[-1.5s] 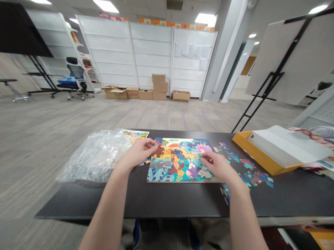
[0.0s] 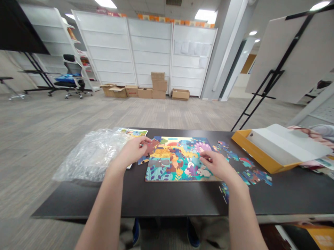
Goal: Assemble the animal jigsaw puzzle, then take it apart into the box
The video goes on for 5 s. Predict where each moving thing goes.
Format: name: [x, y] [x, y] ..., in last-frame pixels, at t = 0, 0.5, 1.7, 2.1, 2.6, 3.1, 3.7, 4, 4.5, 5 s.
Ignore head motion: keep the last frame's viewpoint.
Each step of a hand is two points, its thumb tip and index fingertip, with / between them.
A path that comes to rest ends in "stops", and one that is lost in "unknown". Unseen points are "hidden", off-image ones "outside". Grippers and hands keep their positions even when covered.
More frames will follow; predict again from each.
reddish-brown puzzle piece: [151, 146] [154, 143] [161, 153] [164, 160] [167, 160] stops
left hand: [146, 147]/[152, 145] [149, 146]/[149, 142] [161, 152]/[161, 146] [162, 157]/[162, 155] [163, 160]/[162, 157] [162, 160]/[162, 158] [164, 166]/[168, 162] [154, 155]/[159, 153] [143, 162]/[147, 151] [145, 162]/[150, 150]
right hand: [202, 158]/[199, 158] [202, 158]/[200, 158] [207, 153]/[204, 155] [205, 153]/[203, 156] stops

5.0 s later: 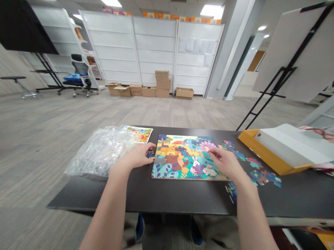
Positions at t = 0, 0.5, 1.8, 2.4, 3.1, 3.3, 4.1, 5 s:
reddish-brown puzzle piece: [148, 151] [146, 151] [173, 150] stops
left hand: [151, 159]/[155, 148] [143, 158]/[150, 146] [168, 154]/[171, 157] [167, 154]/[172, 157] [167, 152]/[169, 154] [167, 152]/[168, 154] [172, 148]/[171, 149] [170, 146]/[170, 148]
right hand: [210, 154]/[207, 155] [210, 154]/[207, 155] [209, 154]/[206, 155] [209, 154]/[206, 156] [259, 150]/[256, 147] [260, 155]/[256, 154] [242, 171]/[241, 168] [257, 180]/[257, 174]

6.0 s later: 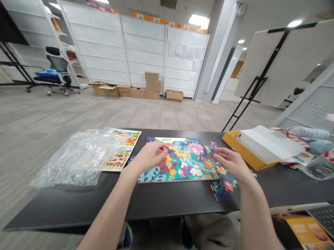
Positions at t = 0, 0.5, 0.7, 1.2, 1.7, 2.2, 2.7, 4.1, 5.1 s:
dark blue and green puzzle piece: [211, 149] [180, 149] [164, 140] [156, 144] [155, 144] [157, 145] [156, 147] hidden hidden
blue puzzle piece with orange patch: hidden hidden hidden hidden hidden [222, 170] [222, 170] [225, 155] [181, 154]
left hand: [166, 151]/[168, 151] [174, 151]/[177, 148] [160, 141]/[163, 139] [155, 143]/[159, 140] [154, 146]/[159, 141] [157, 148]/[162, 147] [158, 149]/[160, 147] [157, 147]/[159, 145] [177, 158]/[180, 149]
right hand: [213, 155]/[213, 153] [182, 153]/[183, 152] [186, 151]/[186, 148] [191, 153]/[191, 149] [190, 153]/[190, 150] [216, 147]/[215, 146] [229, 163]/[230, 164] [229, 154]/[230, 155] [184, 156]/[186, 152]

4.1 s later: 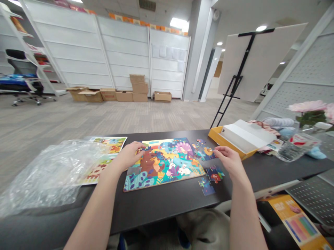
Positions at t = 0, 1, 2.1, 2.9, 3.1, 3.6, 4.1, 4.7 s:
blue puzzle piece with orange patch: [208, 151] [166, 156] [165, 163] [156, 152] [152, 137] [150, 141] [153, 144] [153, 145]
left hand: [144, 151]/[146, 149] [163, 160]/[166, 151] [165, 157]/[165, 151] [153, 146]/[155, 145] [149, 135]/[152, 134] [147, 137]/[150, 137] [151, 142]/[154, 141] [153, 144]/[154, 142]
right hand: [212, 150]/[214, 151] [170, 157]/[172, 153] [170, 161]/[171, 160] [171, 157]/[173, 153] [179, 150]/[180, 148] [182, 149]/[182, 147] [182, 151]/[182, 150] [183, 152]/[183, 151]

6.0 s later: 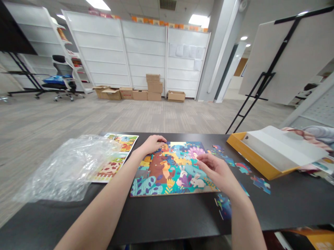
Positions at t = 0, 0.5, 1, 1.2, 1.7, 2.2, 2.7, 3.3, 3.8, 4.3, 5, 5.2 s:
teal and blue puzzle piece: hidden hidden [217, 147] [217, 147] [217, 147] [217, 147] [219, 148] [221, 152] [220, 148] [174, 161] [177, 143] [184, 140]
left hand: [164, 144]/[167, 143] [164, 143]/[167, 143] [165, 144]/[166, 143] [165, 143]/[166, 142] [171, 141]/[172, 141] [150, 160]/[155, 160] [148, 159]/[153, 158] [151, 157]/[155, 156] [153, 156]/[156, 155] [174, 169]/[174, 154] [173, 147]/[176, 143] [180, 143]/[183, 138]
right hand: [197, 162]/[196, 162] [201, 162]/[200, 162] [254, 159]/[254, 160] [259, 164]/[256, 164] [229, 158]/[226, 157] [219, 145]/[222, 146] [220, 147]/[225, 144] [220, 154]/[225, 152] [219, 147]/[219, 145] [179, 159]/[180, 156] [200, 141]/[200, 139] [201, 143]/[201, 141]

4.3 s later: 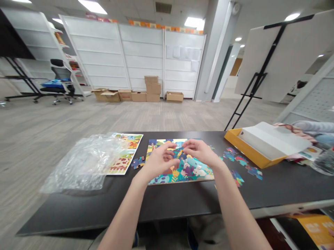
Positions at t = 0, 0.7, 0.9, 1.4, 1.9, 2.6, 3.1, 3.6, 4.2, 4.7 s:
teal and blue puzzle piece: [179, 151] [180, 138] [185, 136] [185, 140] [185, 140] [181, 140] [181, 140] hidden hidden hidden
left hand: [179, 160]/[178, 148] [176, 143]/[178, 139] [182, 139]/[184, 135] [182, 143]/[185, 141] [181, 142]/[184, 142] [184, 141]/[184, 139] [183, 130]/[183, 129] [188, 125]/[189, 124] [145, 148]/[145, 147] [135, 167]/[139, 156]
right hand: [183, 151]/[183, 149] [199, 136]/[200, 134] [201, 137]/[200, 136] [201, 137]/[199, 138] [202, 138]/[200, 139] [233, 150]/[232, 150] [237, 160]/[242, 157] [233, 155]/[235, 149] [221, 145]/[218, 143] [207, 144]/[205, 144]

